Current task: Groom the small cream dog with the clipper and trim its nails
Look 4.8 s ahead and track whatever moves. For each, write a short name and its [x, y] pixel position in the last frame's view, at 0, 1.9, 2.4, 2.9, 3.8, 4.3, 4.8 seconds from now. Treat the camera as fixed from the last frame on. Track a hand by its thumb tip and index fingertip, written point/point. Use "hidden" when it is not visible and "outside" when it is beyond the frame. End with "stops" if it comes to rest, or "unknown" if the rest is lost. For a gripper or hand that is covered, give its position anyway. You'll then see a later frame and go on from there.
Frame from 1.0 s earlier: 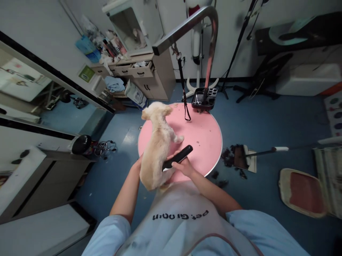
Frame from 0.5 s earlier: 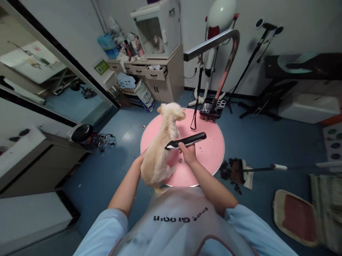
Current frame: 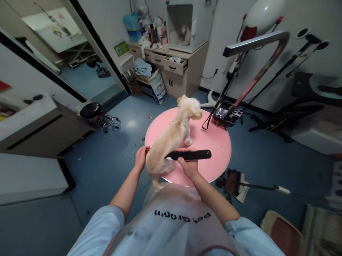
black and white electric hair clipper: [189, 155] [200, 127] [192, 111] [171, 109] [181, 109] [171, 122] [159, 138]
small cream dog: [170, 141] [167, 143] [165, 145] [163, 146] [161, 133] [173, 133] [177, 137]
left hand: [146, 145]/[150, 149] [147, 162]/[152, 167] [156, 147]/[158, 147] [157, 153]/[154, 152] [150, 137]/[148, 137] [175, 120]/[174, 124] unknown
right hand: [174, 161]/[177, 155] [193, 129]/[194, 130] [185, 111]/[189, 113] [166, 111]/[171, 109] [174, 114]/[176, 113] unknown

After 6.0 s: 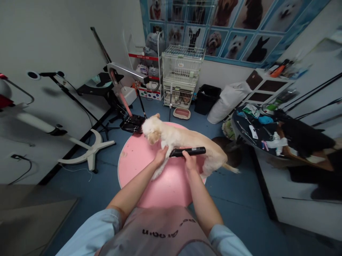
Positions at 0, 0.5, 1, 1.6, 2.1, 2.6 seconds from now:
black and white electric hair clipper: [188, 151] [181, 156] [163, 176] [162, 178] [166, 170] [174, 164]
small cream dog: [183, 139] [184, 138] [187, 142] [190, 145] stops
left hand: [168, 144]/[171, 149] [169, 146]/[171, 154] [155, 148]/[151, 155] [155, 149]/[149, 156] [155, 151]/[148, 159] [152, 153]/[147, 160]
right hand: [182, 152]/[183, 149] [177, 157]/[179, 154] [160, 174]/[159, 171] [163, 170]/[158, 168] [166, 165]/[165, 160] [170, 164]/[172, 158]

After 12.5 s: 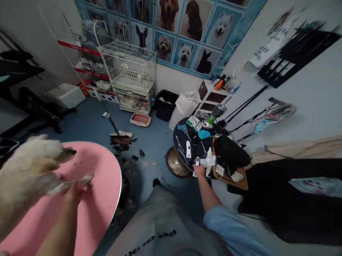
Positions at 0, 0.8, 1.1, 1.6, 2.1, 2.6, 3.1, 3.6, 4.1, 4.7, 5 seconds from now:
purple pet nail clippers: hidden hidden [164, 131] [93, 140] [80, 136] [67, 131] [72, 132] [65, 134] [62, 135] [62, 131] [61, 132]

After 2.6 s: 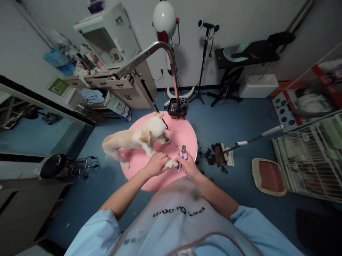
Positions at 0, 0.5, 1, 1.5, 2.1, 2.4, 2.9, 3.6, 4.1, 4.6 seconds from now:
purple pet nail clippers: [183, 156] [179, 163] [174, 164] [172, 162] [174, 161] [175, 160] [175, 162] [178, 161] [176, 162] [178, 160]
left hand: [172, 165]/[169, 162] [168, 168]/[167, 164] [163, 163]/[164, 165] [163, 162]/[164, 164] [167, 162]/[167, 165] [167, 162]/[166, 167] [169, 162]/[168, 165] [172, 161]/[171, 163] [173, 161]/[172, 163] [171, 153]/[173, 152]
right hand: [175, 157]/[179, 154] [180, 156]/[175, 158] [169, 163]/[170, 157] [169, 159]/[167, 155] [171, 157]/[168, 152] [172, 156]/[170, 153] [175, 158]/[170, 152] [180, 157]/[175, 150] [179, 160]/[173, 154] [170, 158]/[174, 158]

